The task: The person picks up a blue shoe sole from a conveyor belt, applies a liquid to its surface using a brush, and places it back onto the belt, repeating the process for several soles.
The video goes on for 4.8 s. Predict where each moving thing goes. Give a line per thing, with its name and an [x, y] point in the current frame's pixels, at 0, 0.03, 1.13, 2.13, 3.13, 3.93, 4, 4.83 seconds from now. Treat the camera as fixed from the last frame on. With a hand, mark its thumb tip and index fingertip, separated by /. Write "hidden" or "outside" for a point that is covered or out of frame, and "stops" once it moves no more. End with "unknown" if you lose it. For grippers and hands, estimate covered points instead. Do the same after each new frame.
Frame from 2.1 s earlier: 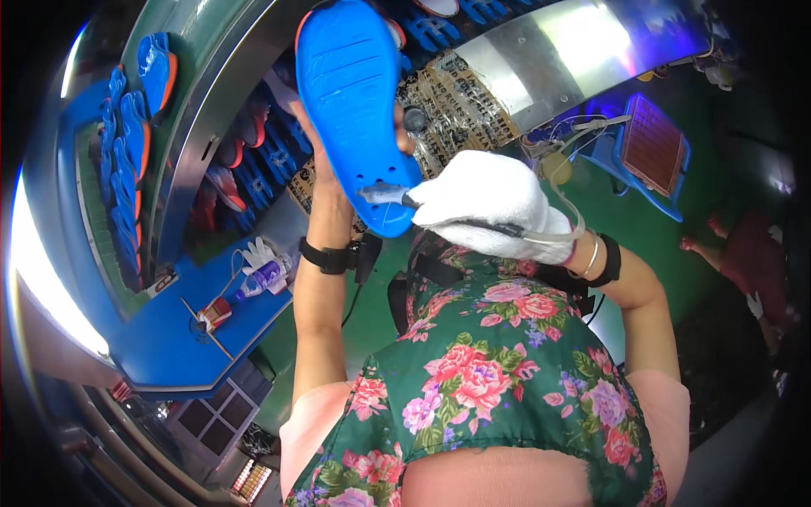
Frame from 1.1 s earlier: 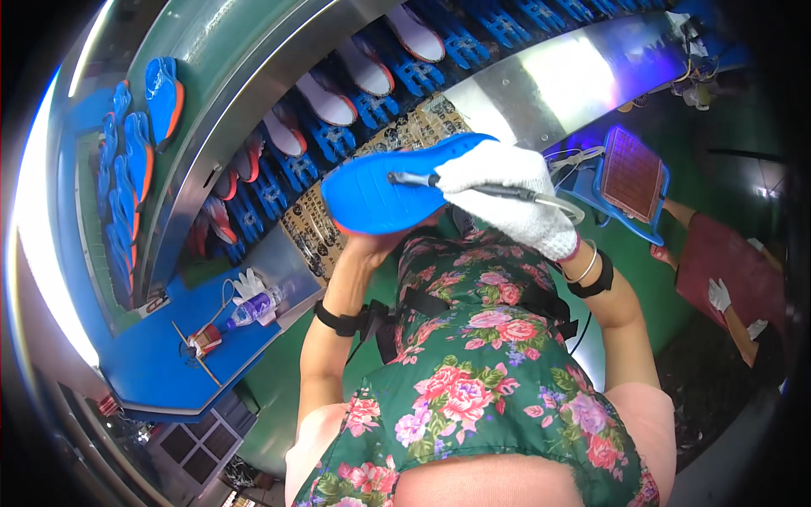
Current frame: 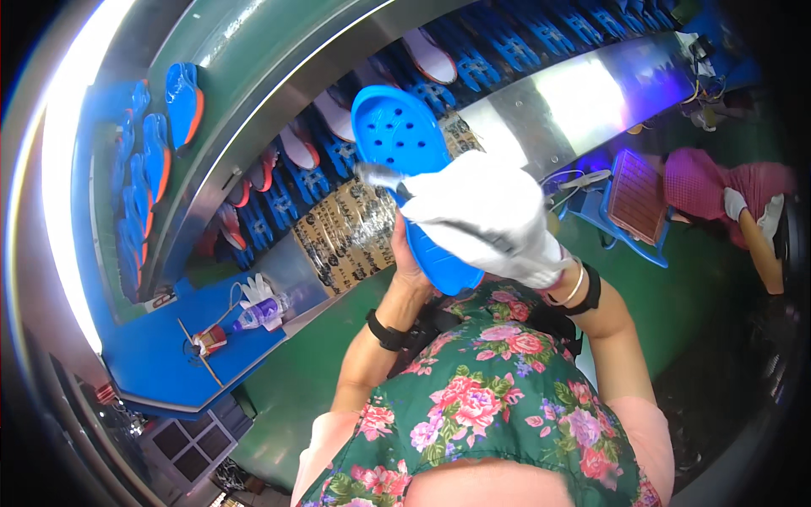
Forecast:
glue brush with tube: [412, 190] [413, 194] [420, 214] [424, 257] [436, 237] [426, 269] [434, 245] [464, 191]
blue shoe sole: [416, 188] [413, 190] [369, 151] [389, 140] [444, 159] [407, 138] [406, 136] [315, 148]
left hand: [393, 209]/[434, 179] [389, 210]/[432, 180] [328, 174]/[393, 127] [330, 167]/[415, 135] [381, 149]/[447, 163] [343, 137]/[438, 126] [351, 136]/[441, 132] [266, 200]/[361, 145]
right hand: [440, 213]/[421, 198] [440, 217]/[425, 201] [436, 232]/[428, 219] [442, 269]/[436, 263] [455, 264]/[437, 259] [442, 277]/[436, 268] [455, 251]/[449, 239] [480, 209]/[481, 194]

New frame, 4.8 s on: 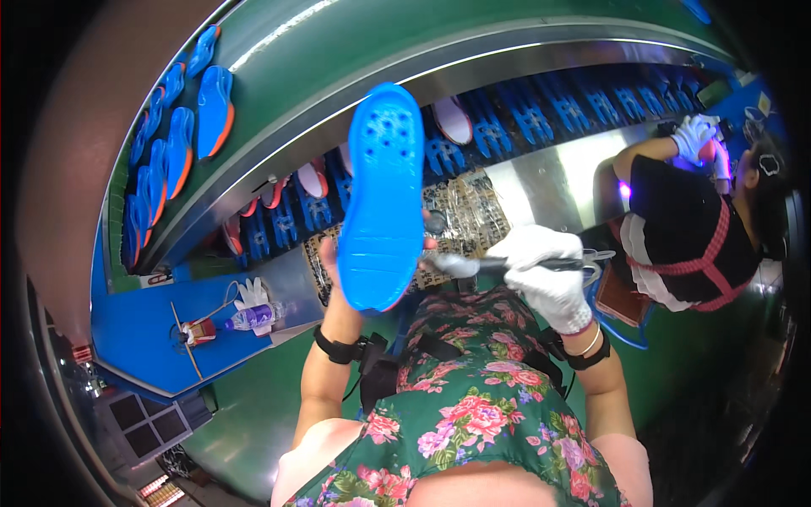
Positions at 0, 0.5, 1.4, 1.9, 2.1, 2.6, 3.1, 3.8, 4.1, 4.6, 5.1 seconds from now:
glue brush with tube: [497, 265] [465, 251] [517, 255] [542, 241] [536, 242] [547, 230] [479, 204] [430, 241] [439, 231] [449, 283] [455, 262]
blue shoe sole: [384, 199] [259, 89] [241, 89] stops
blue shoe sole: hidden hidden outside outside [426, 9] [410, 172] [446, 227] [439, 236] [429, 231] [417, 221] [394, 197]
left hand: [319, 227]/[407, 197] [228, 120]/[274, 77] outside outside [359, 14]/[355, 12] [405, 186]/[420, 168] [385, 214]/[441, 184] [384, 223]/[442, 202] [370, 218]/[426, 193] [360, 210]/[441, 190] [338, 204]/[427, 187]
right hand: [505, 280]/[509, 270] [469, 257]/[464, 244] [519, 259]/[516, 251] [540, 246]/[538, 236] [534, 248]/[531, 236] [549, 240]/[554, 226] [482, 226]/[483, 198] [448, 267]/[435, 254] [452, 269]/[439, 259] [461, 298]/[453, 286] [462, 294]/[453, 282]

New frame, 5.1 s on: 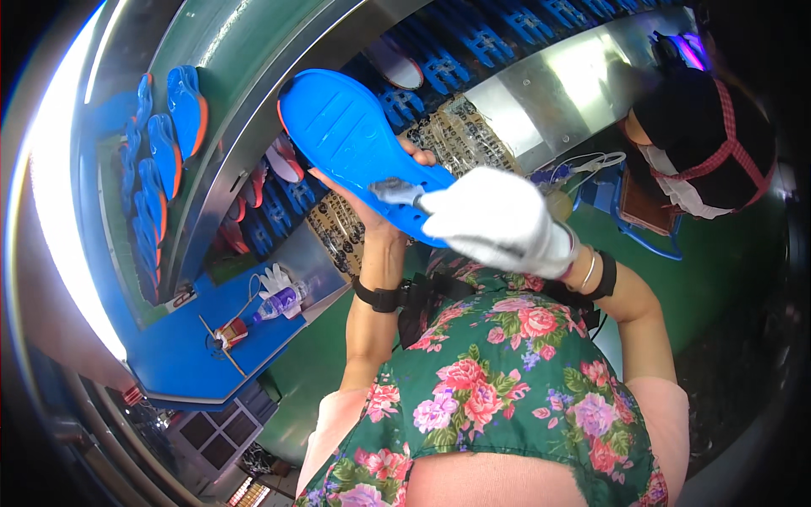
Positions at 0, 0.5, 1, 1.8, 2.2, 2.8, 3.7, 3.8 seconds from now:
glue brush with tube: [431, 203] [445, 252] [451, 251] [494, 139] [495, 186] [470, 91] [469, 157] [467, 168]
blue shoe sole: [361, 155] [375, 145] [424, 146] [453, 155] [454, 154] [445, 148] [417, 129] [420, 126]
left hand: [308, 179]/[392, 134] [307, 155]/[390, 121] [345, 118]/[442, 117] [425, 142]/[466, 134] [400, 161]/[454, 147] [411, 169]/[464, 140] [394, 160]/[449, 124] [397, 164]/[457, 122]
right hand: [450, 235]/[433, 226] [462, 274]/[445, 269] [477, 269]/[462, 266] [506, 151]/[499, 136] [505, 202]/[501, 188] [490, 133]/[471, 111] [491, 183]/[485, 165] [482, 197]/[473, 179]

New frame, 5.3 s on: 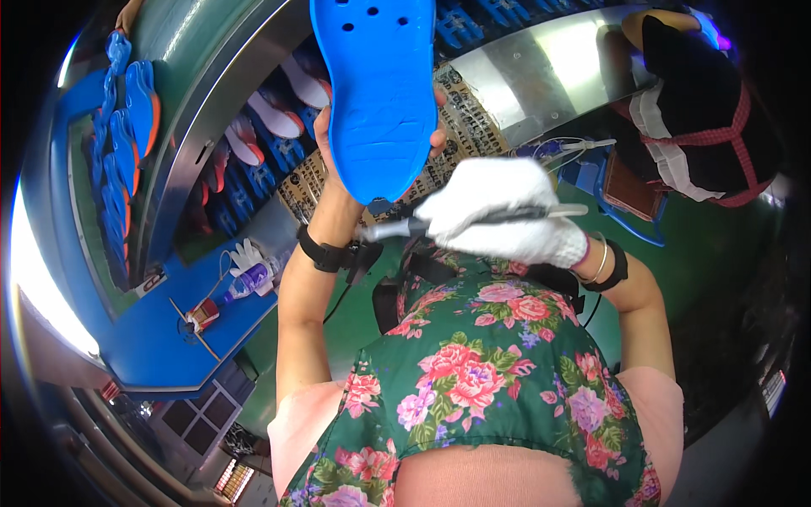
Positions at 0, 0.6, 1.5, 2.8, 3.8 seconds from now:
glue brush with tube: [428, 226] [440, 182] [460, 96] [456, 143] [567, 95]
blue shoe sole: [379, 89] [456, 98] [411, 78] [154, 147] [158, 39]
left hand: [309, 102]/[433, 81] [368, 86]/[447, 99] [357, 94]/[433, 85] [164, 113]/[182, 66] unknown
right hand: [447, 235]/[440, 227] [468, 228]/[445, 220] [474, 105]/[469, 91] [460, 150]/[452, 137] [565, 102]/[561, 91]

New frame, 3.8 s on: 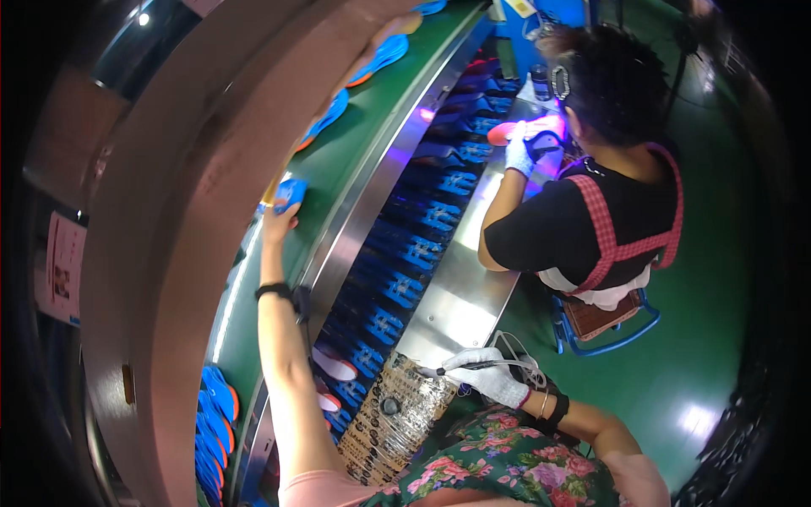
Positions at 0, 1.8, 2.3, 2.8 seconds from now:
glue brush with tube: [450, 370] [354, 375] [364, 405] [375, 409]
blue shoe sole: [289, 194] [394, 396] [383, 394] [373, 396]
left hand: [292, 206]/[282, 203] [348, 409]/[380, 370] [338, 406]/[374, 369] [333, 410]/[360, 377]
right hand: [449, 377]/[445, 370] [378, 400]/[359, 391] [386, 414]/[371, 413] [395, 416]/[380, 412]

